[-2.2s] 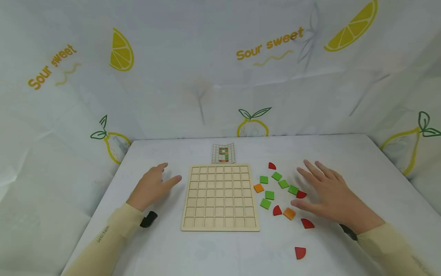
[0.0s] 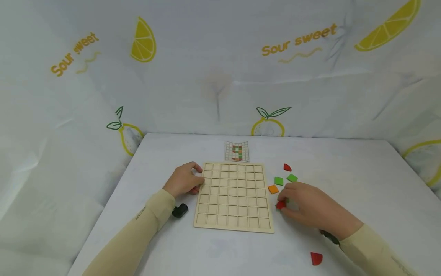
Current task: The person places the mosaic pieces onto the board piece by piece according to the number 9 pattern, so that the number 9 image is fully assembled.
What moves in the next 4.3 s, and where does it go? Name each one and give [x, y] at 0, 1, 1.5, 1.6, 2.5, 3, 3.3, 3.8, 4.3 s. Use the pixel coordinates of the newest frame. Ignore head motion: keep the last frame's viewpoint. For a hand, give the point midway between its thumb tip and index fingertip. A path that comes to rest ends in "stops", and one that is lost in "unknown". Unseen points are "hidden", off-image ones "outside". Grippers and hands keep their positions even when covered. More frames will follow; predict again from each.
red quarter-circle tile: [280, 205] [226, 172] [225, 173] stops
right hand: [286, 210] [231, 174] [230, 175] [230, 176] [230, 176] [230, 177] [230, 176] [231, 175] [272, 179]

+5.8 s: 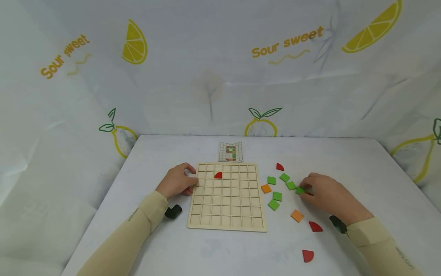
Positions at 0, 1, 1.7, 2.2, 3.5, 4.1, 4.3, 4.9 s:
green square tile: [300, 190] [249, 172] [225, 172] [225, 173] stops
right hand: [308, 196] [256, 175] [232, 173] [234, 177] [235, 176] [234, 178] [238, 174] [271, 166]

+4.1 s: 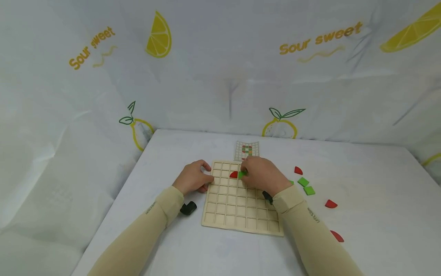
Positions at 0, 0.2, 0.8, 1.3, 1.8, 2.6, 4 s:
right hand: [251, 178] [256, 175] [291, 169] [303, 170] stops

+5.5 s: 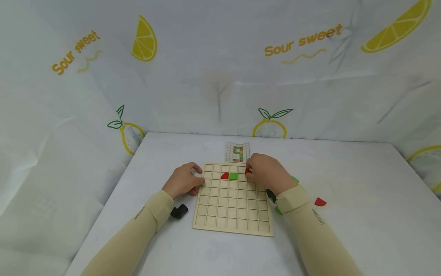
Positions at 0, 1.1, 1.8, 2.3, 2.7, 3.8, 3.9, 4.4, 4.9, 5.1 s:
red quarter-circle tile: [248, 171] [241, 174] stops
right hand: [253, 175] [248, 178] [249, 179] [249, 178] [264, 173] [300, 184] stops

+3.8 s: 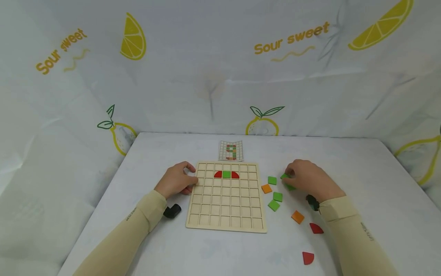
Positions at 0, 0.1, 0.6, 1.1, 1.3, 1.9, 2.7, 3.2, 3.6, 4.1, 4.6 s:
green square tile: [285, 177] [285, 177] [286, 177] [285, 177] [285, 176] [285, 176] [263, 171] [238, 172] [223, 177] [217, 179] [216, 180]
right hand: [291, 181] [291, 181] [293, 179] [293, 180] [293, 180] [292, 180] [268, 174] [243, 175] [229, 180] [224, 180] [223, 181]

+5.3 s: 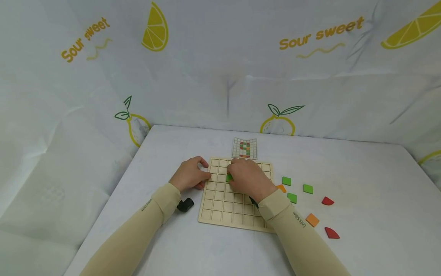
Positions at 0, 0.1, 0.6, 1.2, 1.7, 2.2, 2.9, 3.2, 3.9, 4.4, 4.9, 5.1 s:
green square tile: [308, 189] [308, 189] [308, 189] [308, 189] [308, 189] [310, 185] [310, 186] [310, 185] [287, 175] [266, 173] [252, 176] [251, 177]
right hand: [238, 179] [238, 180] [240, 179] [281, 177] [313, 187] [315, 190] [316, 191] [316, 190] [292, 178] [271, 175] [258, 179] [257, 181]

